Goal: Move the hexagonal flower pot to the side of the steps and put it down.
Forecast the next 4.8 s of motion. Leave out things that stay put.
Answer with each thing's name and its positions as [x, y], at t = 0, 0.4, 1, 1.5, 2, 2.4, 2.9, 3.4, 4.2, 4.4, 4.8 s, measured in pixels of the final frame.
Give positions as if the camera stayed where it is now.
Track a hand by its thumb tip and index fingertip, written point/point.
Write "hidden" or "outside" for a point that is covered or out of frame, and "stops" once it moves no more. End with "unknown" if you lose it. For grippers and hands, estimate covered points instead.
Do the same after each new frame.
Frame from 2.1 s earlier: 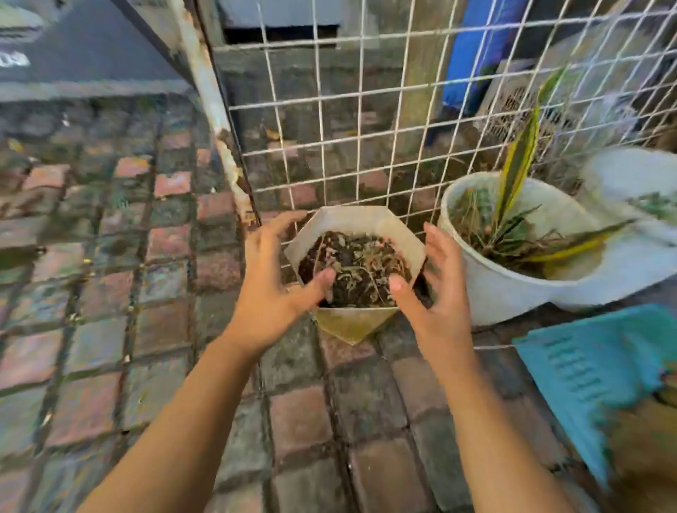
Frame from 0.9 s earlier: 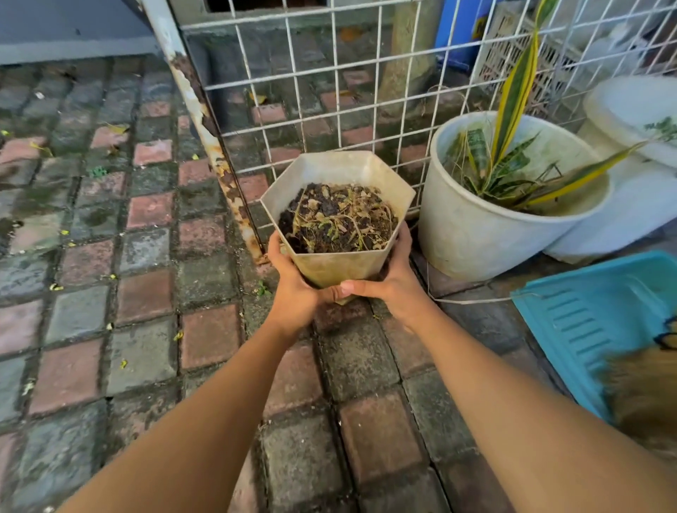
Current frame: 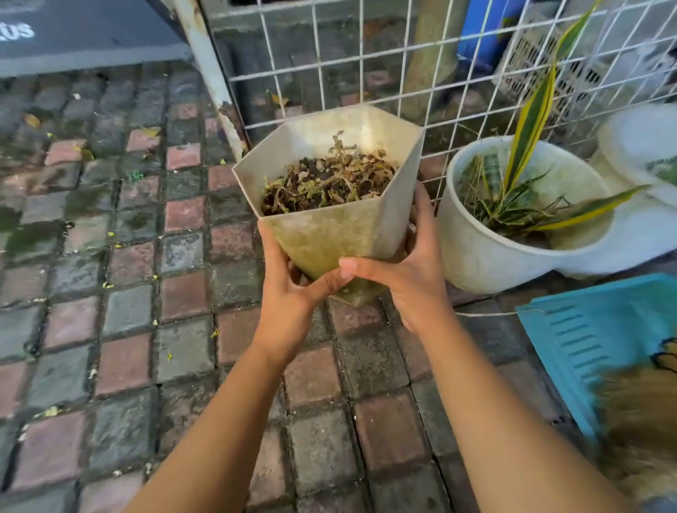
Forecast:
hexagonal beige flower pot: [333, 201] hidden hidden hidden hidden hidden hidden hidden outside outside outside

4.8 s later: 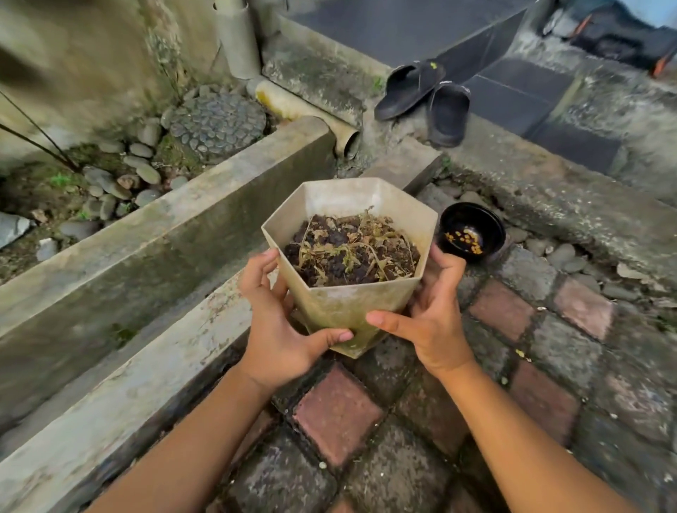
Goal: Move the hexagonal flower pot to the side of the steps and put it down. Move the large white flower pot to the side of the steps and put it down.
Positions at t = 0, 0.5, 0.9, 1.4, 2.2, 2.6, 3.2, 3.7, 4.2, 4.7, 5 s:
hexagonal beige flower pot: [351, 259] [355, 264] [370, 271] [390, 246] [413, 235] [416, 238] [439, 240] [435, 227] hidden hidden hidden
left hand: [358, 334]/[288, 252] [359, 340]/[295, 284] [319, 293]/[300, 258] [330, 263]/[330, 226] [356, 247]/[364, 213] [359, 245]/[365, 208] [379, 250]/[395, 214] [368, 230]/[377, 191] unknown
right hand: [365, 316]/[415, 248] [381, 324]/[414, 261] [420, 269]/[433, 228] [437, 266]/[456, 220] [464, 265]/[485, 223] [462, 266]/[484, 223] [491, 269]/[506, 227] [470, 261]/[497, 237] unknown

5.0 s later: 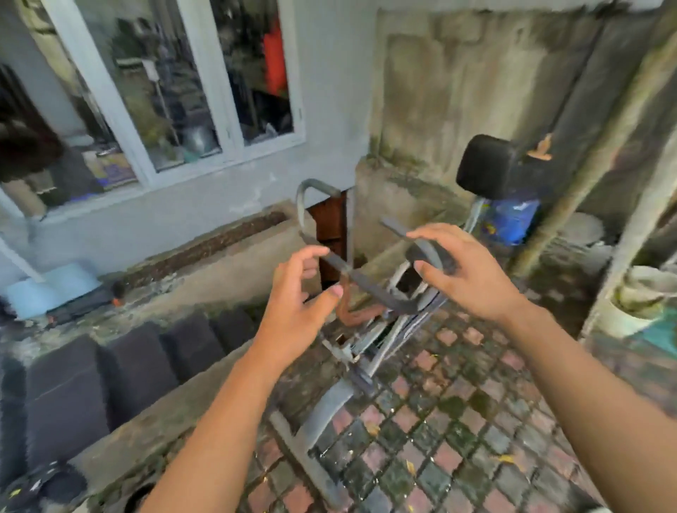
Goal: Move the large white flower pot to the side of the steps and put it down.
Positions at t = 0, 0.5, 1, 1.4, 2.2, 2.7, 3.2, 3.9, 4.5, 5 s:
large white pot with snake plant: [624, 312] [624, 312] [624, 312] [624, 312] [624, 312] [624, 312] [624, 312] [625, 311] [637, 310] [648, 302]
left hand: [338, 284]/[333, 252] outside outside outside outside [669, 317]/[638, 311] [638, 331]/[614, 321] [638, 330]/[602, 315] [644, 323]/[614, 308] [662, 316]/[626, 306]
right hand: [414, 267]/[407, 242] outside outside outside outside [676, 313]/[672, 305] [648, 328]/[644, 312] [640, 329]/[634, 307] [650, 321]/[647, 302] [669, 311]/[654, 290]

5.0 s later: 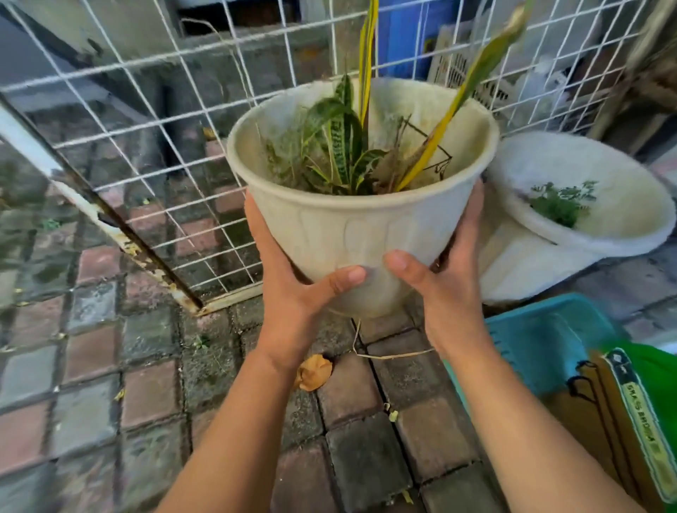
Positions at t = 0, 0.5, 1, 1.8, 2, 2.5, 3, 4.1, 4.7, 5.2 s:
large white pot with snake plant: [362, 196] hidden hidden hidden hidden hidden hidden hidden outside outside

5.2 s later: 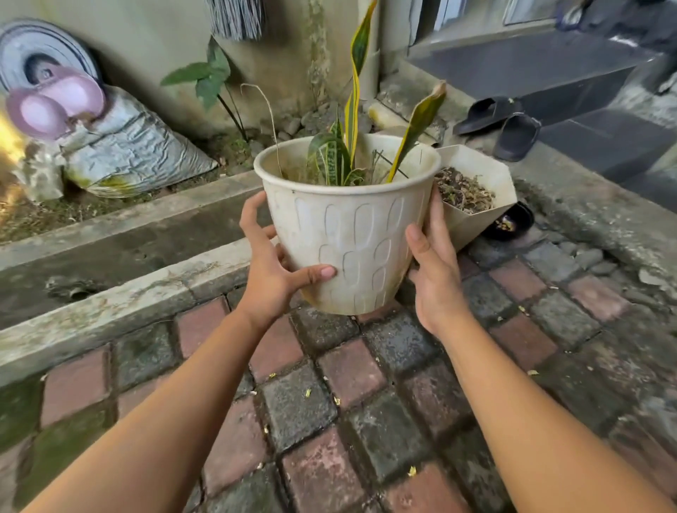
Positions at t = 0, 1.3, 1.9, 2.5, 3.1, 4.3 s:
large white pot with snake plant: [347, 222] [356, 248] [362, 234] [362, 233] [361, 232] outside
left hand: [334, 272]/[267, 201] [300, 256]/[294, 220] [309, 234]/[314, 202] [307, 227]/[310, 201] [308, 232]/[307, 206] outside
right hand: [396, 229]/[422, 183] [403, 257]/[430, 228] [407, 236]/[431, 201] [416, 228]/[433, 193] [420, 223]/[430, 191] outside

